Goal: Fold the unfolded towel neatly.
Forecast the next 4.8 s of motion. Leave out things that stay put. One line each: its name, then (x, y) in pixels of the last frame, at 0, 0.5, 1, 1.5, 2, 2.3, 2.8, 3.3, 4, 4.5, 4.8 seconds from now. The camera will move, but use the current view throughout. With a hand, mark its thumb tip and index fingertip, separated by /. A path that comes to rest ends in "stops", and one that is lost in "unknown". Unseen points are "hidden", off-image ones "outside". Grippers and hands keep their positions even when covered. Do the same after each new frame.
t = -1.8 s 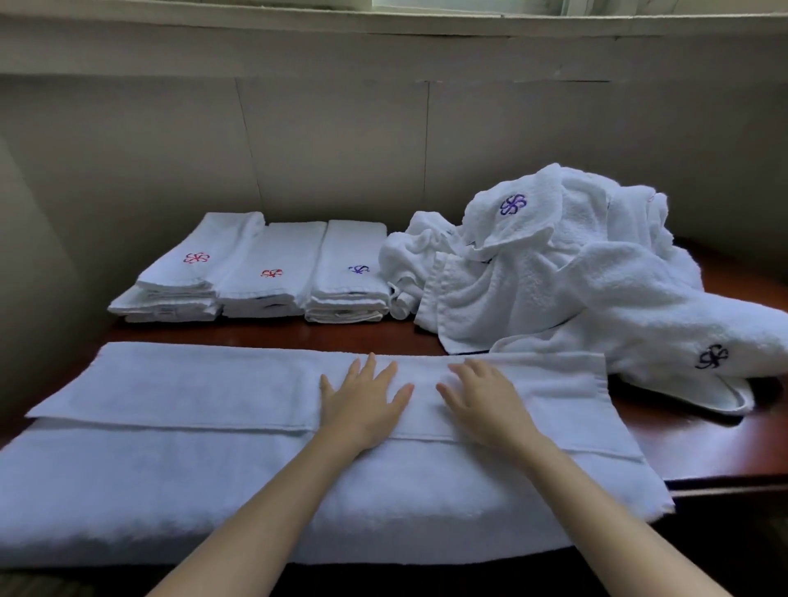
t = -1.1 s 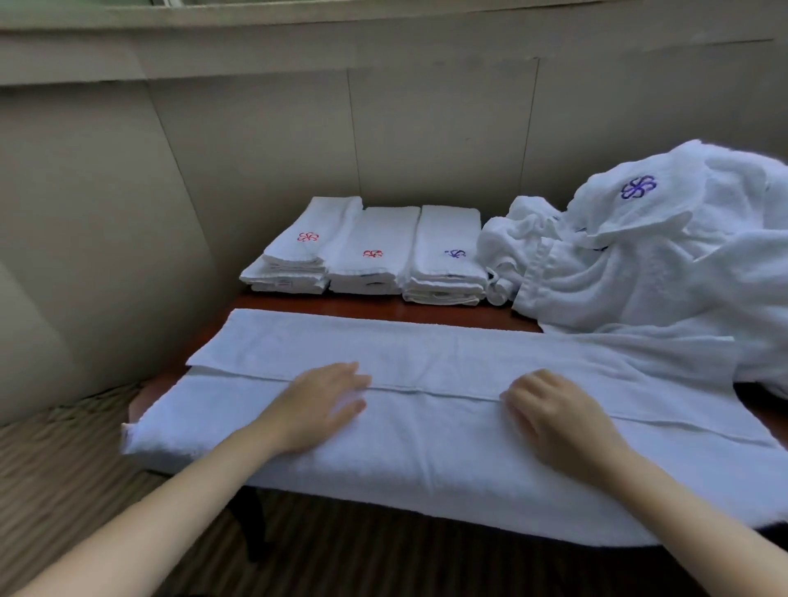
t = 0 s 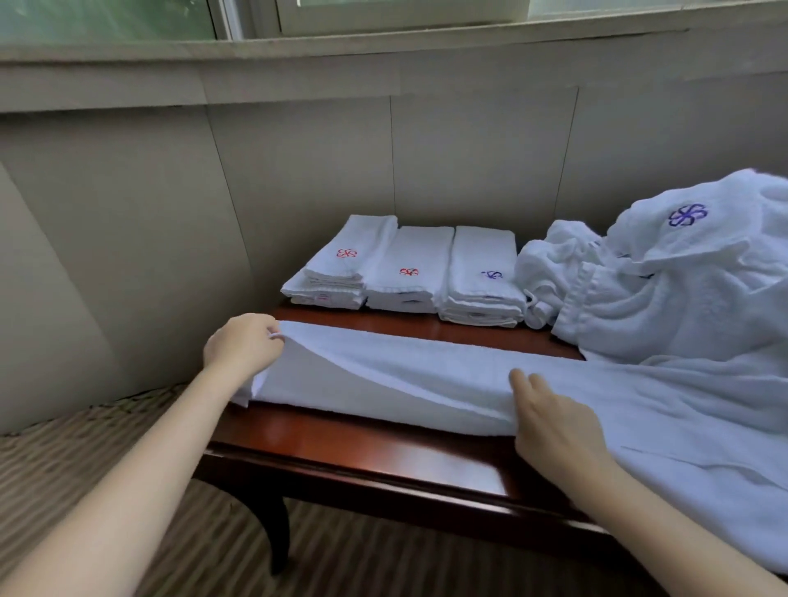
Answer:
white towel with red flower logo: (474, 394) (459, 380) (460, 385) (489, 415) (490, 421) (491, 422) (481, 411) (482, 405) (623, 440) (612, 440) (596, 441)
left hand: (266, 332)/(278, 339) (283, 319)/(274, 333) (406, 340)/(419, 331) (477, 389)/(475, 353) (502, 374)/(503, 369) (439, 368)/(423, 345) (247, 358)/(211, 368) (414, 332)/(410, 304) (525, 399)/(518, 373) (481, 387)/(471, 359) (459, 383)/(458, 351)
right hand: (532, 413)/(517, 382) (517, 348)/(536, 366) (511, 350)/(531, 362) (716, 462)/(656, 450) outside (578, 415)/(578, 395) (438, 377)/(444, 351) (494, 331)/(467, 340) outside outside (776, 473)/outside

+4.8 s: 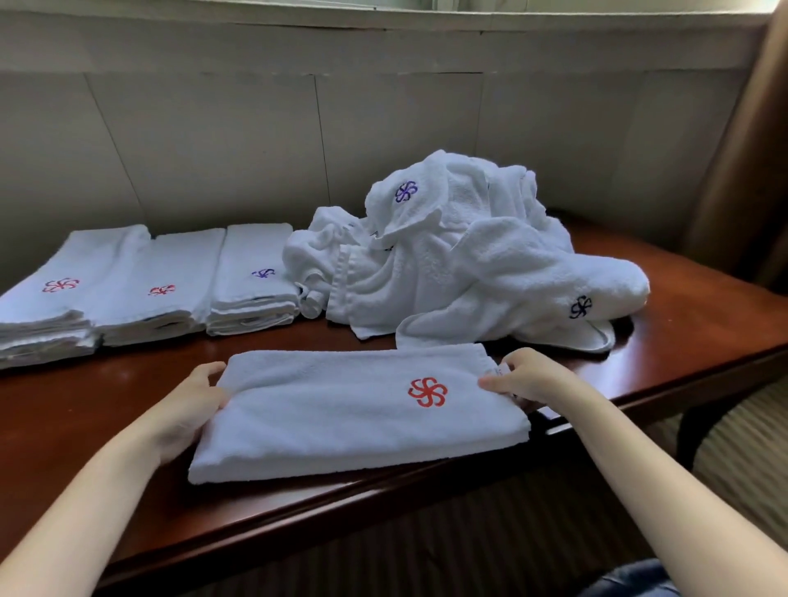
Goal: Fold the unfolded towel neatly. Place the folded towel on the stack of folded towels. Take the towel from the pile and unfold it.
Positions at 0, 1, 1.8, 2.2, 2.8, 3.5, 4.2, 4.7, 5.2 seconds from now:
white towel with red flower logo: (363, 410) (327, 438) (203, 313) (179, 254) (174, 272) (165, 268) stops
white towel with purple flower logo: (529, 287) (529, 287) (529, 287) hidden hidden hidden (525, 282) (553, 296) (519, 334)
left hand: (226, 403)/(226, 367) (252, 423)/(223, 369) (103, 274)/(114, 193) (133, 276)/(121, 285) (113, 290)/(105, 268) (152, 304)/(150, 286) (399, 284)/(399, 269) (500, 308)/(490, 275) (388, 261)/(420, 251)
right hand: (479, 384)/(508, 384) (326, 361)/(326, 363) (226, 268)/(215, 213) (180, 248)/(195, 243) (186, 273)/(194, 256) (218, 291)/(206, 284) (513, 277)/(505, 262) (570, 324)/(552, 306) (521, 286)/(517, 282)

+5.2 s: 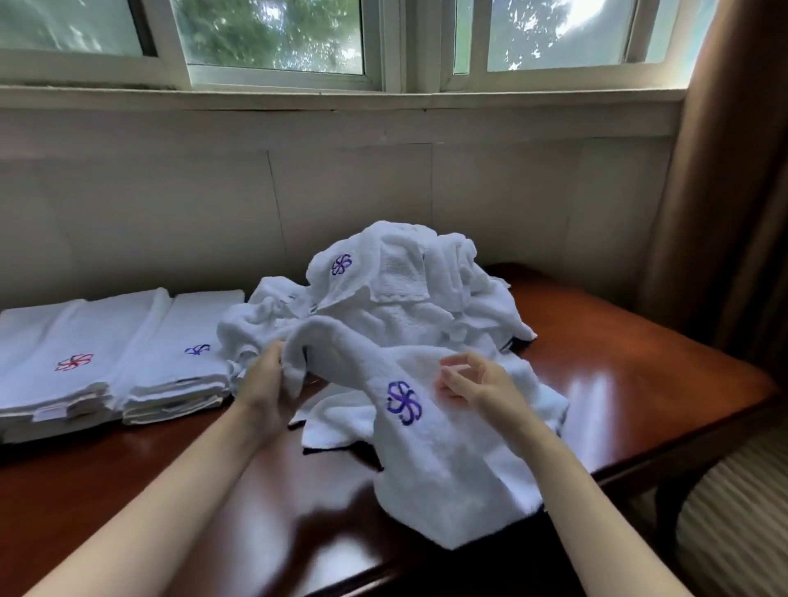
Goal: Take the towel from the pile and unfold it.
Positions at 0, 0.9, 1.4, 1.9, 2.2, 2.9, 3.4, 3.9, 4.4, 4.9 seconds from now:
white towel with purple flower logo: (437, 425) (273, 461) (166, 517) (137, 570) (152, 584) (48, 579) outside (58, 493) (78, 554) outside
left hand: (299, 349)/(329, 339) (53, 434)/(67, 419) outside/(31, 516) (63, 560)/(101, 522) (36, 549)/(68, 513) (10, 537)/(35, 541) outside/(148, 559) (88, 491)/(93, 476) (102, 588)/(70, 553) outside
right hand: (439, 370)/(436, 365) (303, 405)/(308, 399) (174, 464)/(172, 424) (192, 512)/(163, 512) outside (218, 504)/(200, 446) (192, 509)/(134, 513) (272, 289)/(256, 287) (304, 449)/(307, 446) (221, 501)/(241, 501)

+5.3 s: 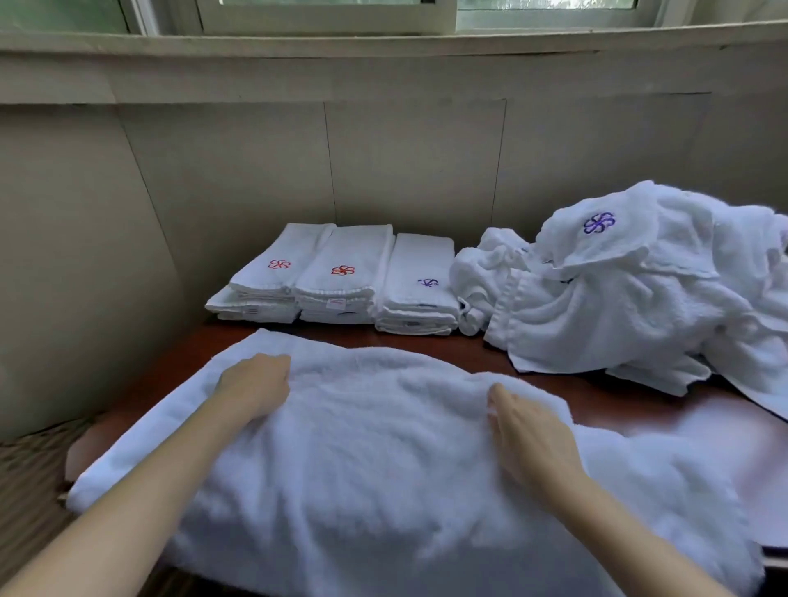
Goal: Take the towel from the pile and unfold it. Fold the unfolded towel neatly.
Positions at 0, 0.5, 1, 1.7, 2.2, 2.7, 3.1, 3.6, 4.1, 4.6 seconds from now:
white towel with purple flower logo: (394, 462) (397, 461) (390, 447) (410, 465) (438, 455) (415, 462) (386, 454) (389, 420) (390, 458) (405, 470)
left hand: (278, 372)/(281, 376) (261, 376)/(264, 376) (292, 358)/(271, 338) (444, 396)/(443, 383) (428, 386)/(422, 389) (361, 369)/(360, 327) (266, 342)/(273, 338) (215, 302)/(213, 272) (177, 374)/(185, 383) (220, 382)/(209, 358)
right hand: (491, 407)/(492, 409) (530, 414)/(549, 409) (527, 363)/(532, 349) (583, 442)/(612, 468) (713, 382)/(724, 363) (544, 398)/(531, 369) (538, 372)/(530, 370) (507, 321)/(503, 319) (501, 402)/(509, 413) (590, 426)/(581, 395)

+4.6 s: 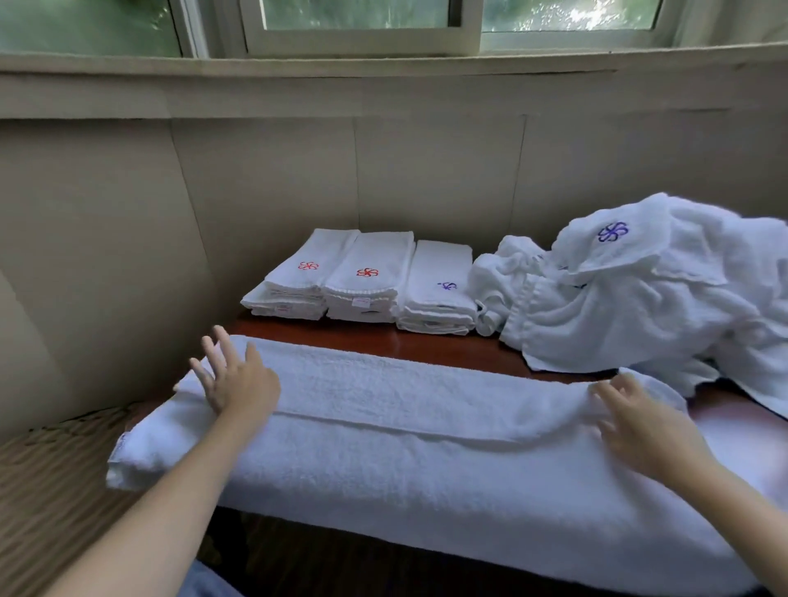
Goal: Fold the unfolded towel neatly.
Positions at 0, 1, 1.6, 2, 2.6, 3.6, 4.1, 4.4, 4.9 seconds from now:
white towel with purple flower logo: (425, 455) (458, 448) (440, 445) (427, 440) (379, 427) (386, 422) (392, 409) (397, 388) (391, 373)
left hand: (259, 368)/(248, 347) (495, 391)/(474, 358) (493, 391)/(478, 360) (315, 376)/(303, 353) (305, 358)/(294, 339) (257, 427)/(261, 429) (295, 454)/(304, 418) (212, 397)/(239, 384) (220, 338)/(216, 351)
right hand: (600, 419)/(592, 391) outside/(750, 461) (564, 404)/(563, 379) (560, 393)/(558, 378) (408, 378)/(413, 356) (330, 487)/(327, 427) (361, 417)/(351, 406) (369, 414)/(352, 392) (393, 332)/(396, 333)

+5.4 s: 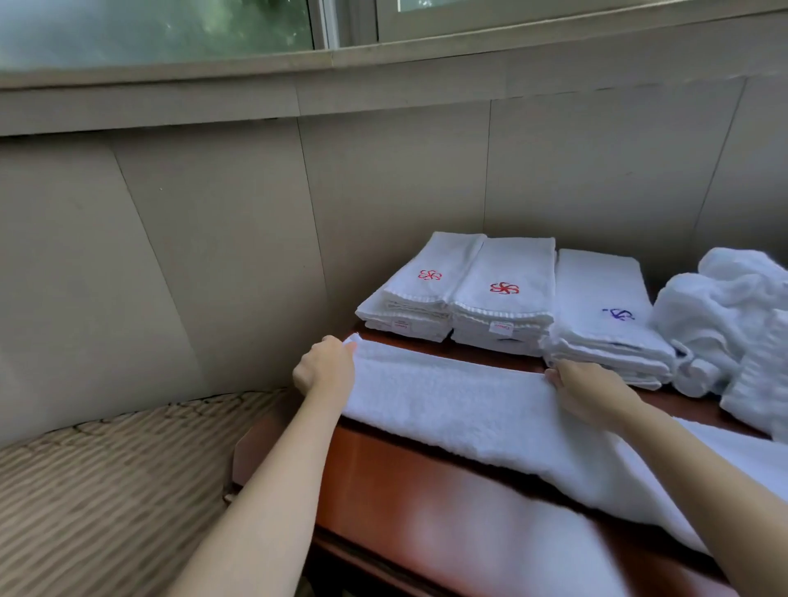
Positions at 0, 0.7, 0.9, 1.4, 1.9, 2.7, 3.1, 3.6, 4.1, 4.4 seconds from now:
white towel with purple flower logo: (554, 433) (593, 459) (608, 473) (682, 522) (699, 526) (697, 515) (694, 511) (636, 487) (634, 488) (661, 492)
left hand: (347, 339)/(327, 351) (490, 377)/(454, 365) (506, 383)/(469, 363) (650, 454)/(638, 428) (593, 422)/(577, 402) (595, 407)/(604, 414) (605, 436)/(590, 400) (426, 388)/(426, 370) (359, 370)/(325, 372) (418, 367)/(397, 373)
right hand: (548, 367)/(558, 381) (554, 378)/(568, 382) (628, 418)/(637, 420) outside outside outside outside (557, 426)/(588, 392) (562, 424)/(584, 396) (601, 427)/(602, 438)

